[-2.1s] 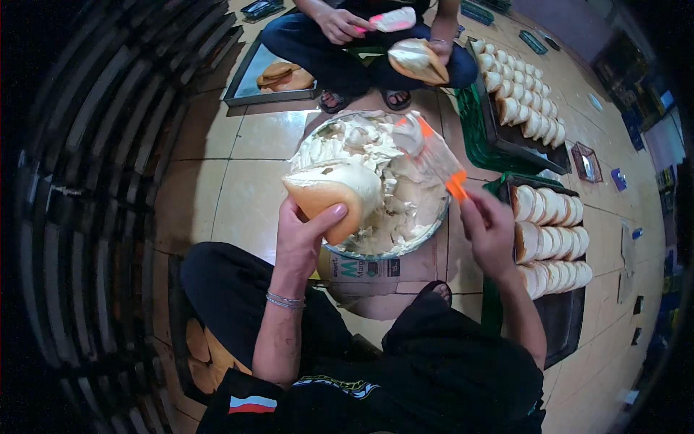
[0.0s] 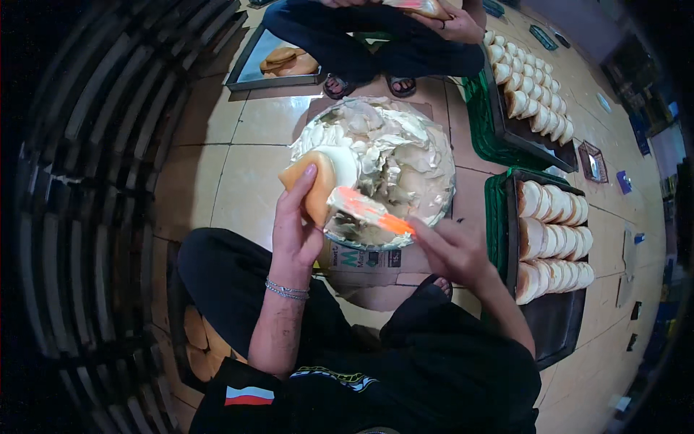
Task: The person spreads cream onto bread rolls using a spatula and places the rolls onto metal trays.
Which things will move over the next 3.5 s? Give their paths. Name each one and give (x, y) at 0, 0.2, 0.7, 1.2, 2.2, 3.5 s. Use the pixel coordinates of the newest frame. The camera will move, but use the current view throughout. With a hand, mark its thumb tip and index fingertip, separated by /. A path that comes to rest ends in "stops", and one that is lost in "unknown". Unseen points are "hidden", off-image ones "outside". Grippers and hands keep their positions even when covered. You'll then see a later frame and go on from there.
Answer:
orange spatula: (377, 214) (384, 230) (457, 257) (442, 199) (407, 153) (437, 178)
folded bread roll: (320, 181) (310, 181) (310, 181) (321, 181) (327, 176) (482, 224)
left hand: (308, 172)/(321, 163) (292, 168)/(307, 159) (300, 176)/(304, 166) (355, 193)/(330, 157) (354, 179)/(326, 147) (460, 247)/(448, 199)
right hand: (427, 237)/(414, 220) (421, 245)/(415, 225) (468, 278)/(467, 259) (459, 242)/(451, 236) (441, 220)/(437, 194) (478, 263)/(532, 216)

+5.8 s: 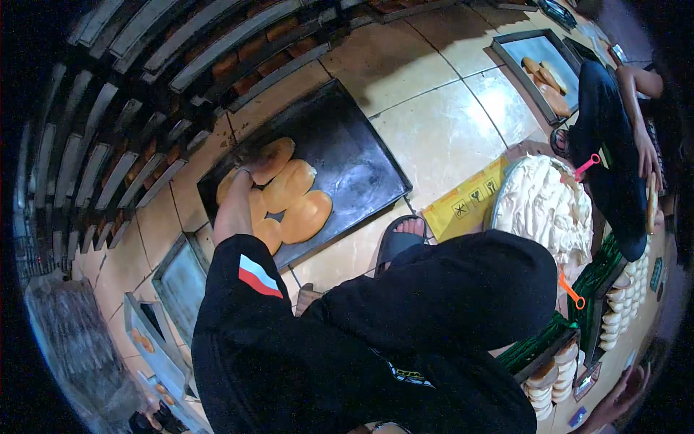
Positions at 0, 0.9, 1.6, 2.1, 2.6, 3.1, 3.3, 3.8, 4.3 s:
orange spatula: (568, 289) (568, 289) (568, 289) (568, 289) (568, 289) (568, 289) (568, 289) (564, 283) (556, 308)
folded bread roll: (271, 159) (304, 127) (638, 238) (608, 267) (611, 271) (616, 259) (599, 228) (577, 204) (577, 209)
left hand: (271, 155)/(260, 141) (296, 123)/(294, 120) (652, 217)/(650, 195) (622, 227)/(625, 227) (612, 263)/(615, 244) (602, 284)/(600, 254) (600, 230)/(600, 218) (579, 196)/(577, 189) (578, 194)/(576, 190)

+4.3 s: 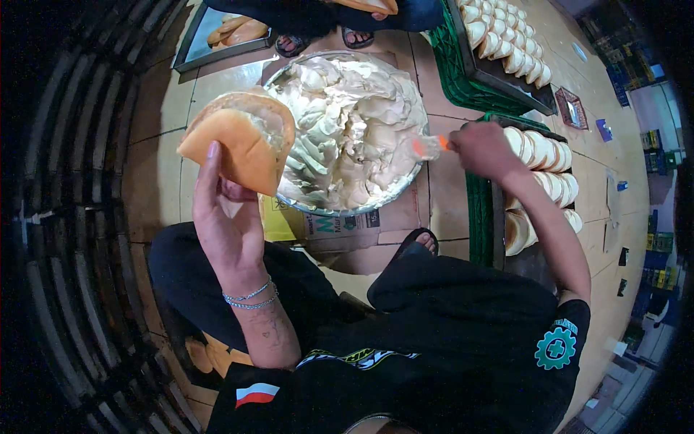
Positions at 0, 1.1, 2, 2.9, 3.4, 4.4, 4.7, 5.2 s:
orange spatula: (434, 145) (375, 189) (415, 120) (392, 116) (356, 94) (370, 132) (361, 123) (324, 200)
folded bread roll: (241, 141) (222, 149) (243, 144) (301, 149) (298, 146) (238, 138) (273, 141) (252, 142)
left hand: (208, 153)/(221, 136) (184, 165)/(197, 146) (198, 160)/(219, 142) (251, 147)/(284, 118) (278, 153)/(285, 128) (239, 147)/(243, 126) (310, 145)/(258, 110) (272, 146)/(229, 113)
right hand: (458, 146)/(461, 145) (388, 188)/(396, 197) (426, 132)/(417, 138) (438, 122)/(421, 101) (445, 104)/(416, 82) (424, 159)/(395, 131) (396, 140)/(378, 134) (415, 226)/(383, 198)

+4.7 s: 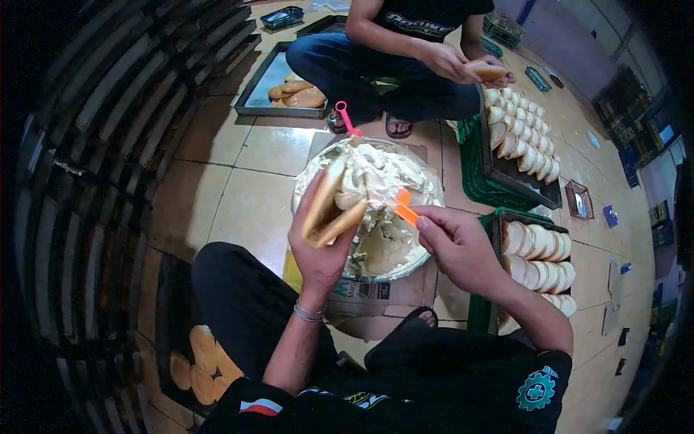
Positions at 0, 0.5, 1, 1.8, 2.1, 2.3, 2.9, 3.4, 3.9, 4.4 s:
orange spatula: (399, 206) (363, 257) (422, 164) (406, 217) (414, 229) (455, 184) (406, 219) (375, 238) (381, 217) (405, 186)
folded bread roll: (334, 204) (318, 200) (364, 238) (370, 257) (364, 265) (362, 261) (364, 250) (324, 202) (333, 210) (345, 214)
left hand: (360, 214)/(328, 178) (331, 208)/(306, 172) (350, 233)/(358, 207) (344, 237)/(372, 219) (335, 250)/(367, 225) (332, 256)/(362, 231) (349, 238)/(364, 226) (297, 191)/(322, 180) (313, 193)/(329, 184) (327, 199)/(339, 189)
right hand: (423, 222)/(410, 216) (426, 284)/(408, 260) (452, 190)/(447, 177) (435, 228)/(421, 207) (446, 233)/(433, 213) (474, 206)/(463, 187) (468, 223)/(447, 209) (415, 262)/(402, 240) (422, 230)/(411, 213) (436, 211)/(427, 191)

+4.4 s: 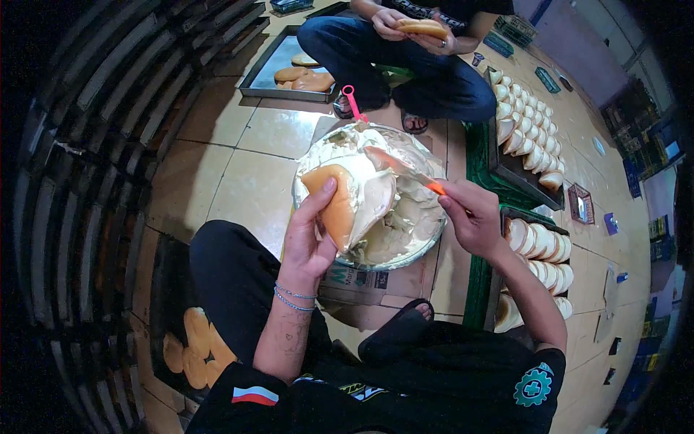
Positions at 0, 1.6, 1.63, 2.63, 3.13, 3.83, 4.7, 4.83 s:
orange spatula: (410, 174) (433, 165) (432, 164) (373, 226) (450, 163) (440, 272) (456, 237) (456, 237)
folded bread roll: (347, 199) (329, 183) (328, 182) (330, 185) (330, 187) (316, 186) (430, 225) (476, 250)
left hand: (328, 183)/(342, 174) (347, 191)/(338, 167) (352, 193)/(336, 165) (344, 189)/(318, 153) (318, 188)/(321, 165) (293, 183)/(303, 172) (429, 233)/(423, 210) (468, 264)/(464, 231)
right hand: (440, 201)/(432, 180) (451, 216)/(440, 207) (452, 212)/(441, 203) (406, 266)/(397, 238) (471, 213)/(466, 204) (446, 293)/(446, 279) (448, 269)/(489, 203) (476, 289)/(518, 239)

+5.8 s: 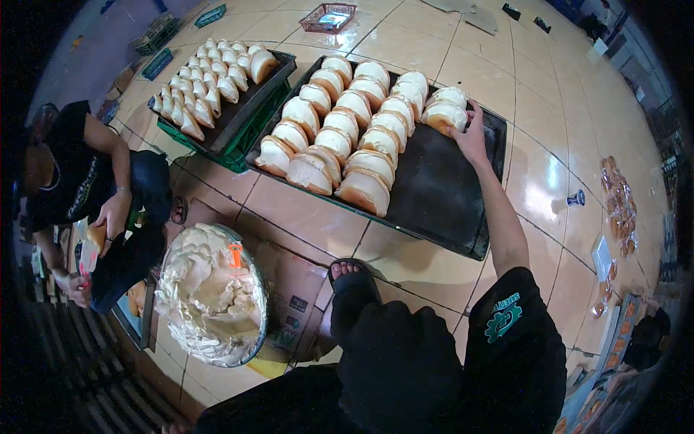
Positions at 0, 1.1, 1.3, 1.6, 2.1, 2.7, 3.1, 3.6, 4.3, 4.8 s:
oval bread roll: outside outside outside outside outside hidden (145, 430) (128, 402) (134, 395) (126, 392)
left hand: (177, 416)/(164, 408) outside outside outside outside outside (156, 400)/(147, 373) (167, 393)/(138, 373) (178, 385)/(162, 362) (154, 381)/(149, 364)
right hand: (447, 129)/(471, 102) (212, 146)/(203, 109) (154, 281)/(131, 265) (167, 338)/(155, 333) (179, 275)/(169, 271) outside/(145, 425) (130, 374)/(109, 355) (173, 357)/(156, 366) (147, 364)/(151, 347) (164, 355)/(150, 342)

